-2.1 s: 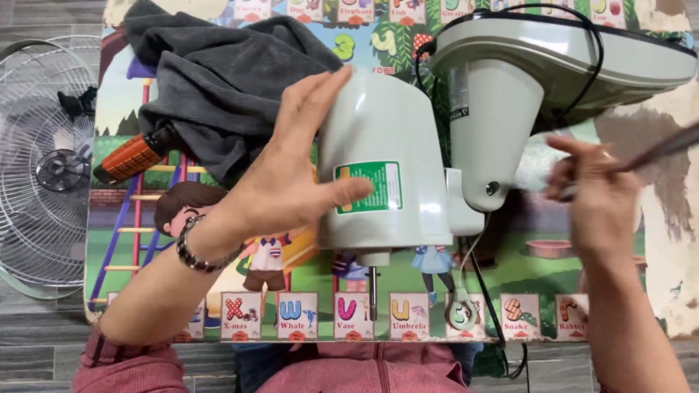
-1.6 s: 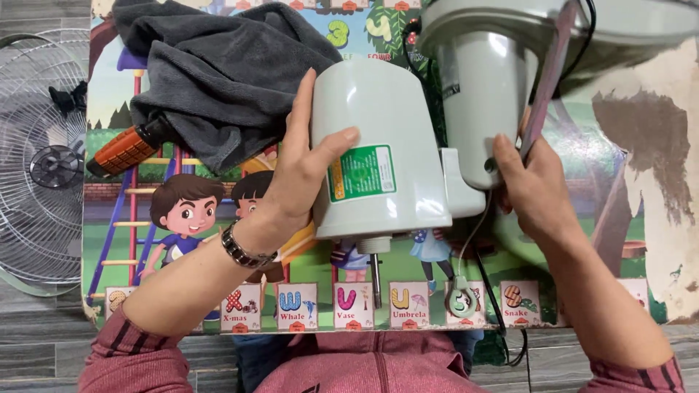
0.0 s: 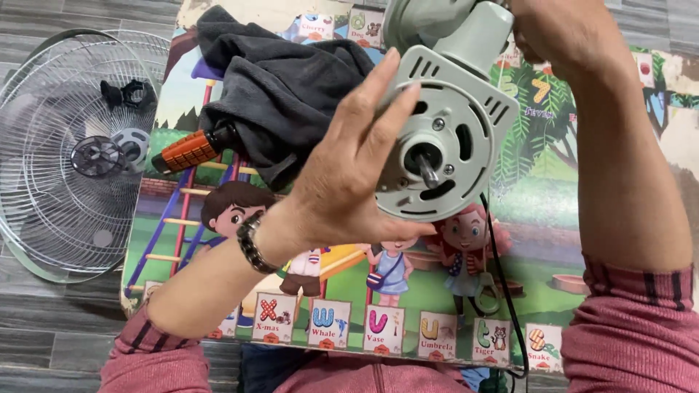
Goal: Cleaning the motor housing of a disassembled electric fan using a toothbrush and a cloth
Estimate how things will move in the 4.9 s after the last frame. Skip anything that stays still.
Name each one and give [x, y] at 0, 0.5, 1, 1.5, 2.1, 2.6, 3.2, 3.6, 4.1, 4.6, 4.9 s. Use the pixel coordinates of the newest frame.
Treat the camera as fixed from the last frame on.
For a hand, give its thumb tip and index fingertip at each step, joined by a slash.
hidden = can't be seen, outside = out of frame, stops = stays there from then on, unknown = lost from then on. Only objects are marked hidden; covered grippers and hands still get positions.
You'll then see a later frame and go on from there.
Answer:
pink and grey toothbrush: hidden [635, 145] [575, 203] [558, 230] [542, 253] [498, 239] [499, 244] [509, 270] [520, 255] [520, 216] [532, 234]
left hand: [438, 216]/[418, 90] [433, 217]/[416, 97] stops
right hand: outside/[548, 3] [642, 164]/[641, 138] [553, 213]/[545, 193] [527, 243]/[524, 222] [569, 298]/[536, 262] [472, 280]/[476, 224] [490, 277]/[472, 237] [501, 315]/[480, 276] [498, 288]/[489, 254] [479, 248]/[481, 202] [507, 258]/[499, 223]

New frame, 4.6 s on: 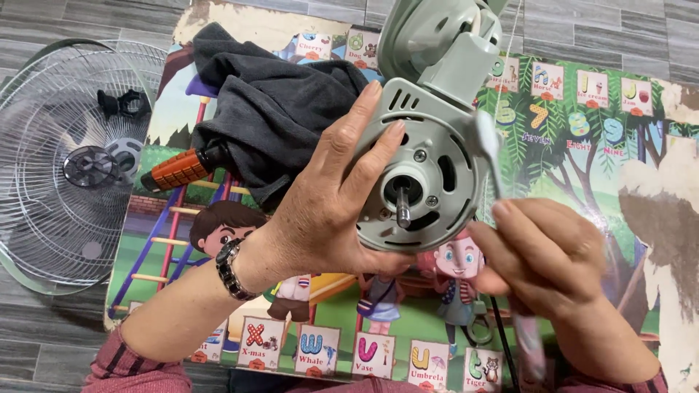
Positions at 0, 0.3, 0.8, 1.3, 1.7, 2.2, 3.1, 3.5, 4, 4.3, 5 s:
pink and grey toothbrush: [511, 246] [522, 265] [513, 259] [482, 232] [480, 249] [487, 219] [504, 239] [501, 200] [512, 195] [516, 248] [524, 235]
left hand: [419, 243]/[405, 126] [419, 240]/[402, 128] [419, 249]/[389, 129] [417, 246]/[388, 131] [415, 248]/[386, 132] [420, 249]/[382, 132] stops
right hand: [468, 278]/[472, 229] [496, 290]/[490, 251] [528, 312]/[492, 264] [444, 254]/[441, 219] [446, 263]/[438, 231] [463, 236]/[455, 214] [467, 231]/[450, 216] [469, 193]/[464, 180] [487, 188]/[480, 177] [473, 231]/[460, 215] [489, 207]/[476, 205]

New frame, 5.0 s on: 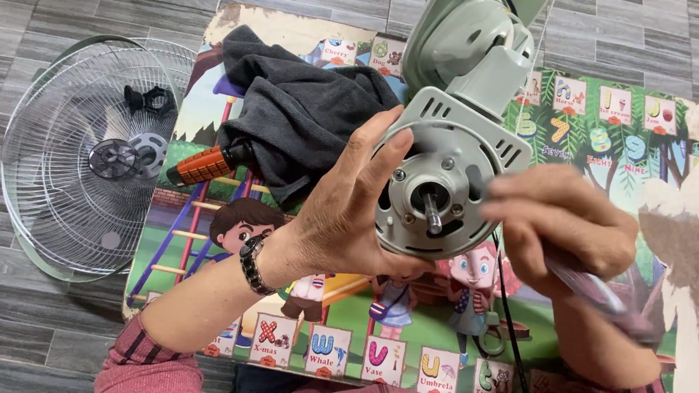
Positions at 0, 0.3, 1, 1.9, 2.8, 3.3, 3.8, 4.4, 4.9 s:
pale green fan body with motor housing: [463, 124] [463, 123] [462, 126] [461, 124] [462, 129] [461, 128] [463, 137] [460, 140] [458, 143]
pink and grey toothbrush: [541, 246] [548, 230] [578, 253] [504, 291] [498, 298] [477, 325] [519, 242] [533, 272] [671, 298]
left hand: [435, 258]/[406, 137] [433, 259]/[407, 135] [434, 256]/[411, 140] [436, 256]/[411, 140] [435, 262]/[413, 142] [435, 263]/[413, 139] [433, 262]/[423, 144] [430, 258]/[420, 149] [429, 264]/[415, 150]
right hand: [506, 217]/[493, 213] [520, 217]/[511, 208] [561, 248]/[547, 237] [490, 331]/[491, 320] [478, 310]/[488, 320] [460, 344]/[463, 329] [489, 241]/[471, 240] [490, 270]/[511, 296] [634, 315]/[597, 316]

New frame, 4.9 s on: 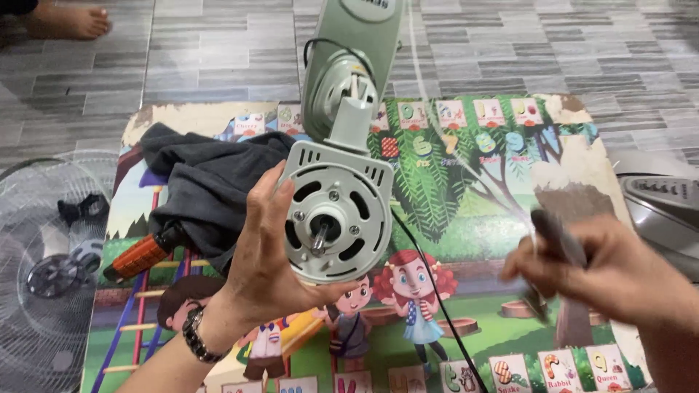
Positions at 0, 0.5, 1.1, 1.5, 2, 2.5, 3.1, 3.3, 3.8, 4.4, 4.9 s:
pink and grey toothbrush: [555, 249] [538, 126] [541, 165] [536, 178] [508, 209] [490, 211] [453, 183] [468, 164] [419, 182] [455, 151] [458, 169]
left hand: [356, 275]/[295, 182] [362, 283]/[297, 186] [360, 278]/[298, 182] [365, 292]/[298, 181] [366, 287]/[297, 179] [365, 271]/[293, 174] [363, 272]/[299, 172] [362, 270]/[300, 176] [362, 265]/[301, 172] stops
right hand: [531, 272]/[511, 281] [504, 121]/[501, 132] [521, 146]/[524, 156] [564, 139]/[531, 155] [570, 156]/[511, 159] [551, 168]/[493, 159] [462, 144]/[461, 166] [488, 122]/[477, 140] [431, 157]/[423, 152] [478, 127]/[466, 124] [469, 152]/[464, 153]

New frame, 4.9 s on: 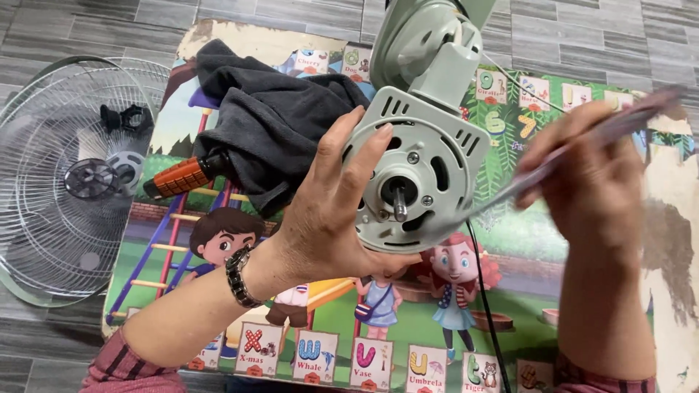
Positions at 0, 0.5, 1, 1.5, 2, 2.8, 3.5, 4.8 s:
pink and grey toothbrush: [557, 162] [569, 149] [539, 159] [551, 155] [556, 152] [567, 147] [541, 173] [520, 177]
left hand: [420, 245]/[389, 134] [420, 244]/[389, 133] [423, 243]/[386, 132] [420, 255]/[389, 137] [418, 254]/[390, 136] [416, 257]/[391, 137] [425, 251]/[370, 136] [423, 253]/[373, 153]
right hand: [578, 144]/[570, 144] [620, 117]/[604, 116] [567, 134]/[556, 136] [591, 124]/[576, 125] [604, 123]/[590, 122] [608, 115]/[600, 108] [569, 153]/[594, 154] [539, 167]/[534, 171]

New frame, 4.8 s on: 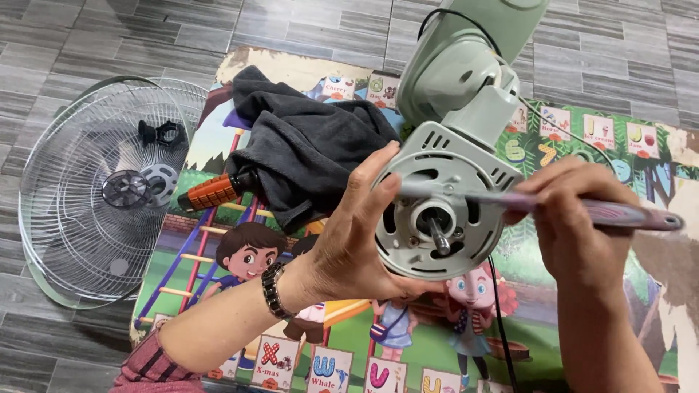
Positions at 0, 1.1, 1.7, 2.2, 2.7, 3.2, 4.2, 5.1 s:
pale green fan body with motor housing: [459, 153] [440, 161] [449, 173] [450, 163] [449, 154] [443, 159] [445, 152] [453, 153]
pink and grey toothbrush: [537, 205] [454, 149] [371, 124] [306, 237] [314, 202] [317, 205] [311, 178] [320, 183]
left hand: [440, 274]/[400, 178] [438, 302]/[395, 177] [311, 72]/[351, 80] [373, 249]/[336, 257] [372, 218]/[326, 220] [379, 223]/[331, 227] [366, 189]/[319, 190] [381, 180]/[336, 195]
right hand: [557, 197]/[552, 200] [450, 190]/[452, 165] [418, 215]/[431, 149] [442, 173]/[431, 161] [453, 186]/[437, 171] [454, 179]/[434, 133] [458, 172]/[437, 128] [500, 154]/[494, 79]

